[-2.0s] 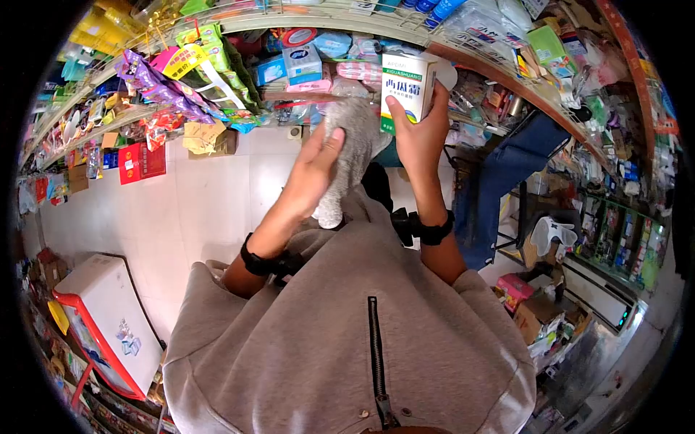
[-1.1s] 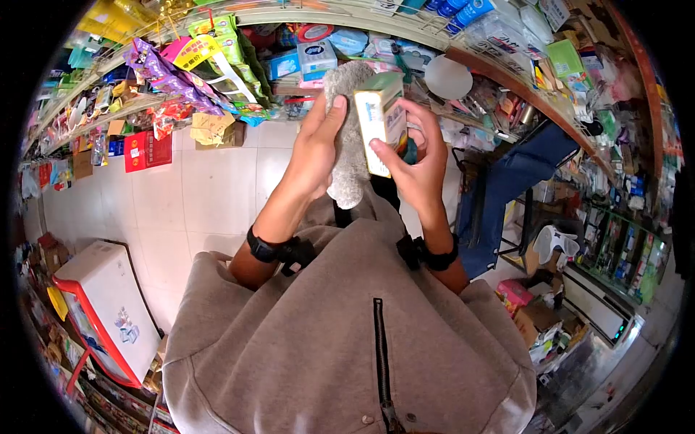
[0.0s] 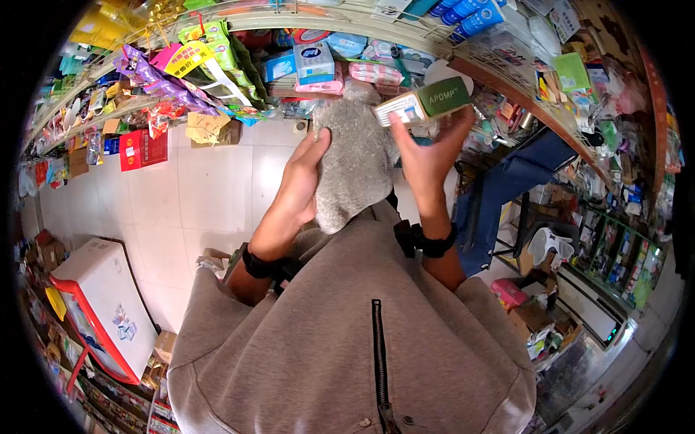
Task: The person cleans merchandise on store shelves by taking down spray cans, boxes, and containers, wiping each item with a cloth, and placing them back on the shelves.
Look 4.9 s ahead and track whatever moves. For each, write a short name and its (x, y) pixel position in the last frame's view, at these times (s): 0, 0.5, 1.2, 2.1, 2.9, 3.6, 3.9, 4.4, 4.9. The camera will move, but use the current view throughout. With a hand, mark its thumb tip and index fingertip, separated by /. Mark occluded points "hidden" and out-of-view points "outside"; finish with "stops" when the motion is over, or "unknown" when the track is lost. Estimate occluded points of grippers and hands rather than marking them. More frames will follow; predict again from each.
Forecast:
gray cleaning cloth: (353, 155) (337, 155) (343, 144) (330, 190) (339, 152) (333, 148) (342, 169) (353, 155) (353, 141)
white and green carton with yellow edges: (424, 104) (376, 135) (399, 141) (377, 151) (395, 145) (396, 141) (419, 135) (426, 123) (423, 116)
left hand: (326, 129)/(344, 122) (310, 122)/(327, 111) (331, 156)/(334, 128) (342, 158)/(349, 137) (329, 174)/(346, 140) (339, 178)/(359, 143) (328, 198)/(356, 169) (336, 180)/(364, 156) (344, 128)/(332, 101)
right hand: (389, 117)/(454, 94) (379, 146)/(396, 119) (393, 164)/(413, 124) (388, 168)/(374, 140) (394, 164)/(409, 129) (397, 161)/(401, 127) (407, 153)/(446, 120) (413, 136)/(454, 108) (453, 123)/(450, 103)

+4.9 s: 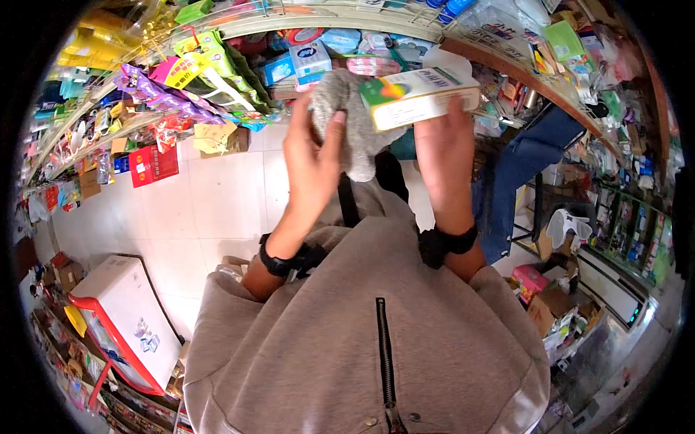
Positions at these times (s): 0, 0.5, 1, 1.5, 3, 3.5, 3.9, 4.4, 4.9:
gray cleaning cloth: (350, 125) (377, 138) (384, 119) (474, 135) (466, 127) (420, 91) (373, 132) (322, 161) (368, 125)
white and green carton with yellow edges: (418, 95) (425, 94) (536, 82) (519, 92) (585, 38) stops
left hand: (339, 112)/(324, 89) (356, 117)/(350, 94) (348, 86)/(358, 82) (466, 119)/(460, 109) (440, 85)/(449, 84) (401, 86)/(405, 74) (380, 168)/(369, 151) (346, 208)/(336, 194) unknown
right hand: (447, 96)/(443, 79) (415, 117)/(474, 76) (550, 93)/(580, 87) (527, 108)/(547, 85) (492, 53)/(492, 49) (434, 22)/(429, 27) outside outside outside

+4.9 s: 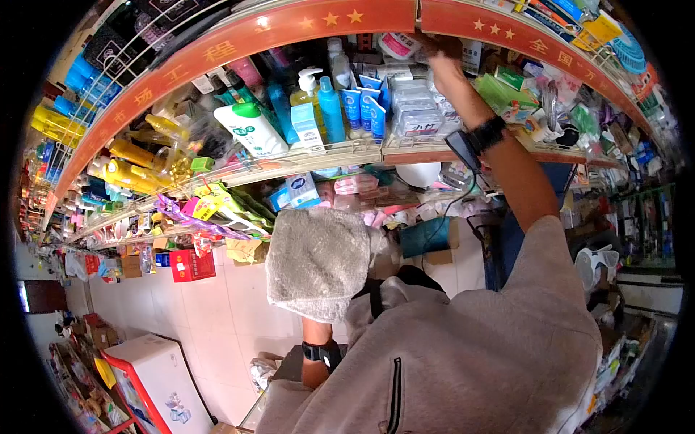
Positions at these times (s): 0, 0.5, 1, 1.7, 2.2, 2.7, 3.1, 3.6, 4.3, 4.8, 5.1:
gray cleaning cloth: (322, 254) (349, 216) (341, 219) (362, 232) (368, 229) (366, 227) (371, 226) (381, 234) (394, 245) (389, 255) (354, 249)
white jar with pink label: (399, 46) (387, 185) (401, 193) (394, 214) (394, 204) (398, 207) (407, 207) (414, 210) (426, 241) (422, 251) (410, 263)
right hand: (415, 29)/(430, 23) (397, 191)/(396, 170) (404, 200)/(404, 170) (404, 210)/(398, 188) (398, 231)/(405, 194) (410, 221)/(411, 201) (425, 209)/(421, 201) (409, 252)/(413, 204) (415, 252)/(407, 216) (414, 269)/(404, 238) (416, 279)/(404, 234)

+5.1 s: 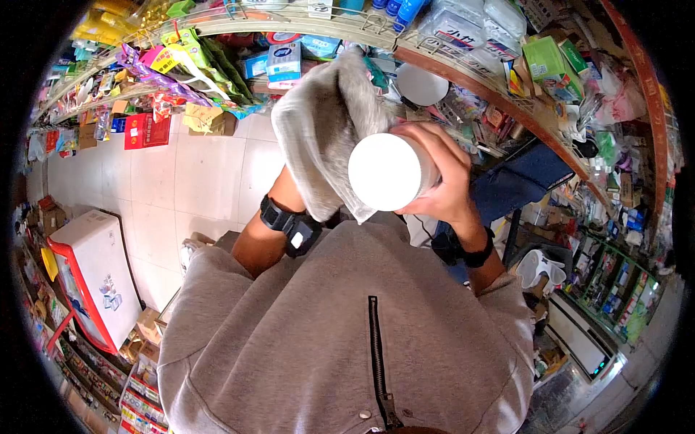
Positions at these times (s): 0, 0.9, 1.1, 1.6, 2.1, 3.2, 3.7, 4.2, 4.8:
gray cleaning cloth: (323, 130) (335, 144) (336, 139) (338, 182) (338, 145) (345, 140) (300, 152) (301, 161) (307, 164)
white jar with pink label: (391, 170) (386, 168) (403, 157) (357, 136) (390, 133) (444, 134) (574, 150) (580, 115) (581, 115)
left hand: (357, 116)/(353, 99) (370, 128)/(369, 95) (346, 125)/(360, 108) (322, 137)/(352, 130) (354, 117)/(370, 105) (345, 144)/(339, 118) (274, 170)/(273, 158) (271, 182)/(271, 172) (294, 183)/(287, 165)
right hand: (392, 193)/(403, 127) (385, 186)/(386, 141) (394, 193)/(407, 125) (381, 169)/(415, 113) (367, 163)/(417, 109) (427, 153)/(469, 114) (571, 146)/(590, 156) (576, 109)/(590, 119) (580, 116)/(599, 129)

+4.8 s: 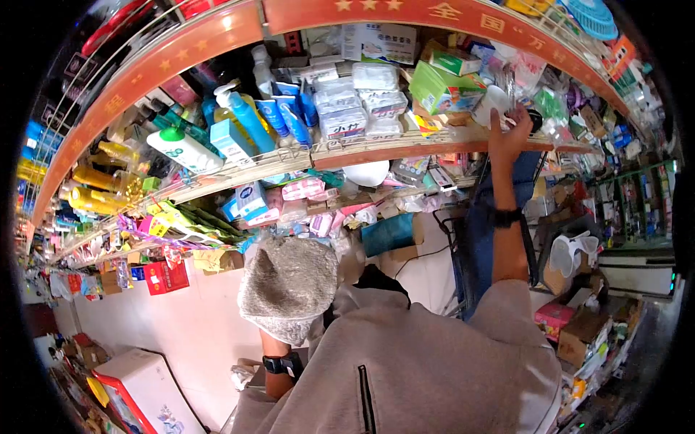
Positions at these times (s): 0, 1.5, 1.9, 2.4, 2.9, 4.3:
gray cleaning cloth: (288, 285) (261, 276) (275, 257) (265, 241) (261, 250) (265, 265)
white and dark green twin-pack box: (352, 41) (319, 46) (345, 90) (300, 194) (302, 205) (303, 246)
left hand: (281, 303)/(274, 291) (250, 291)/(250, 279) (269, 250)/(271, 234) (281, 221)/(288, 206) (273, 224)/(282, 209) (270, 230)/(288, 221)
right hand: (488, 110)/(513, 104) (316, 37)/(328, 24) (353, 82)/(360, 60) (298, 211)/(306, 179) (295, 218)/(297, 195) (292, 259)/(291, 225)

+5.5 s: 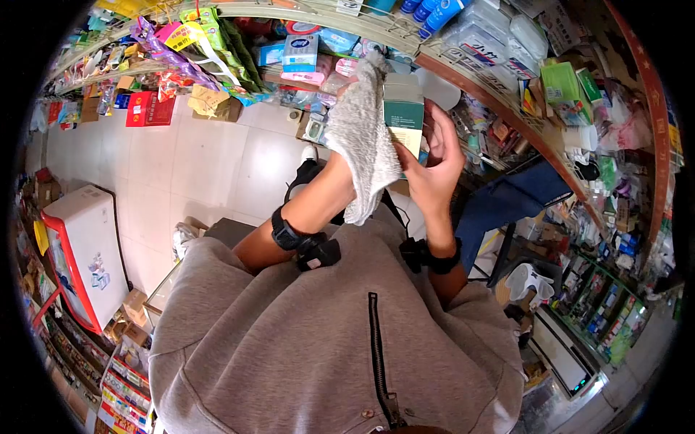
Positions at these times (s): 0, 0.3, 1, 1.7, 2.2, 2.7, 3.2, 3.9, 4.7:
gray cleaning cloth: (362, 139) (351, 137) (355, 145) (343, 122) (345, 126) (337, 131) (351, 150) (352, 156) (321, 142)
white and dark green twin-pack box: (403, 117) (397, 130) (394, 121) (436, 117) (412, 133) (426, 148) (406, 160) (399, 171) (357, 209)
left hand: (359, 90)/(391, 97) (358, 96)/(395, 107) (371, 90)/(399, 99) (370, 94)/(379, 93) (375, 117)/(380, 111) (371, 123)/(367, 105) (377, 111)/(371, 108) (355, 145)/(365, 119) (336, 123)/(331, 87)
right hand: (389, 141)/(426, 100) (384, 158)/(416, 104) (388, 153)/(419, 93) (463, 119)/(451, 92) (399, 153)/(415, 119) (428, 165)/(456, 119) (394, 182)/(407, 144) (382, 193)/(393, 158) (364, 229)/(366, 183)

